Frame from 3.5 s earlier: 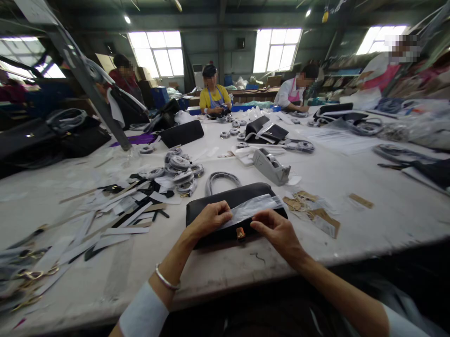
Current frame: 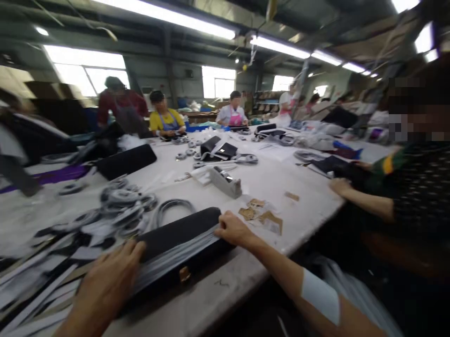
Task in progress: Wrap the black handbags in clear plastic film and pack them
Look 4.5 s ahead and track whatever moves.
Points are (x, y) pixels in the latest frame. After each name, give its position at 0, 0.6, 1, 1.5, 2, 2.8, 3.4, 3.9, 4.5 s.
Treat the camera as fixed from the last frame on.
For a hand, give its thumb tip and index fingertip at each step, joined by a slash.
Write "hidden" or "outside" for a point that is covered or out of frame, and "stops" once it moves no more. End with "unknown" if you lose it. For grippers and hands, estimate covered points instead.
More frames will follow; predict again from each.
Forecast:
clear plastic film strip: (176, 257) (166, 263) (171, 260) (170, 265) (171, 262) (173, 260) (171, 263) stops
right hand: (217, 232)/(220, 231) (218, 231)/(224, 230) (218, 222)/(224, 221) (237, 198)/(236, 198) (229, 177)/(233, 180) (243, 192)/(245, 194) (217, 227)/(220, 228) (235, 212)/(239, 208) (227, 174)/(230, 178)

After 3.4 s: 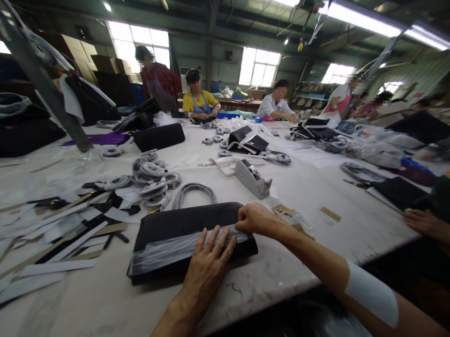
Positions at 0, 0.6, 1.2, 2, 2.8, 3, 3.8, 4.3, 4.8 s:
black handbag: (191, 241) (191, 241) (189, 242) (192, 240) (192, 240) (192, 240) (192, 240) (191, 237) (202, 237)
clear plastic film strip: (188, 247) (190, 247) (188, 249) (191, 246) (188, 245) (188, 246) (190, 246) (189, 245) (200, 244)
left hand: (226, 254)/(236, 239) (225, 254)/(236, 237) (221, 252)/(236, 237) (228, 254)/(236, 237) (230, 254)/(234, 238) (228, 254)/(235, 237) (227, 256)/(235, 237) (229, 258)/(234, 236) (195, 248)/(196, 230)
right hand: (239, 225)/(242, 227) (261, 215)/(266, 212) (256, 170)/(259, 175) (255, 214)/(257, 218) (242, 233)/(241, 226) (238, 234)/(244, 224) (257, 209)/(251, 208) (244, 197)/(236, 193) (234, 212)/(237, 198)

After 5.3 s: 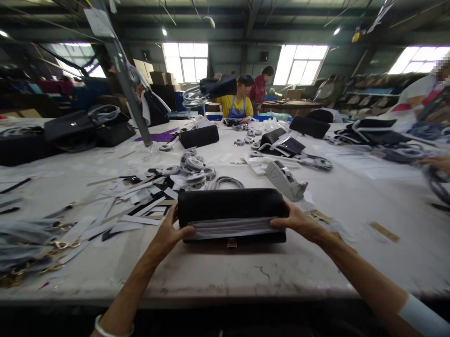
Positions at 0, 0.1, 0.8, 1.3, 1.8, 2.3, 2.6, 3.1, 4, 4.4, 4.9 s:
black handbag: (231, 215) (230, 207) (242, 248) (239, 251) (240, 251) (233, 250) (231, 253) (228, 249) (228, 230) (235, 223) (233, 209)
left hand: (193, 223)/(181, 200) (192, 220)/(180, 199) (191, 250)/(197, 243) (219, 231)/(211, 230) (223, 230)/(213, 231) (190, 208)/(196, 214) (185, 238)/(189, 242) (190, 256)/(191, 238) (265, 199)/(266, 199) (264, 203)/(265, 203) (263, 203)/(268, 197)
right hand: (271, 220)/(267, 200) (272, 216)/(273, 196) (283, 239)/(275, 230) (255, 225)/(263, 234) (257, 225)/(264, 234) (237, 239)/(234, 227) (239, 239)/(236, 227) (240, 235)/(244, 234) (244, 230)/(238, 224) (260, 193)/(257, 194) (257, 166)/(254, 167)

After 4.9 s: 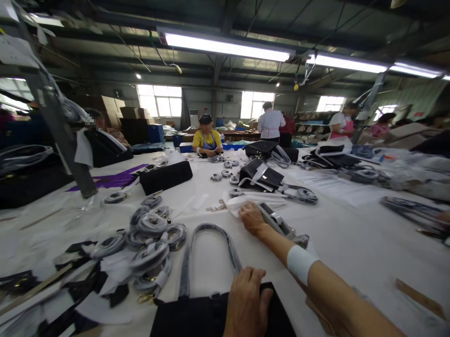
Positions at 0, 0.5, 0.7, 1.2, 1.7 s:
black handbag: (218, 316) outside outside outside outside
white foam strip: (238, 203) (230, 257) (244, 270) (317, 257) (333, 293)
left hand: (264, 292)/(268, 275) (233, 251)/(243, 251) (244, 264)/(256, 266) (288, 306)/(300, 318) outside
right hand: (243, 214)/(239, 215) (254, 270)/(240, 266) (292, 300)/(267, 288) (319, 266)/(313, 267) (324, 295)/(321, 295)

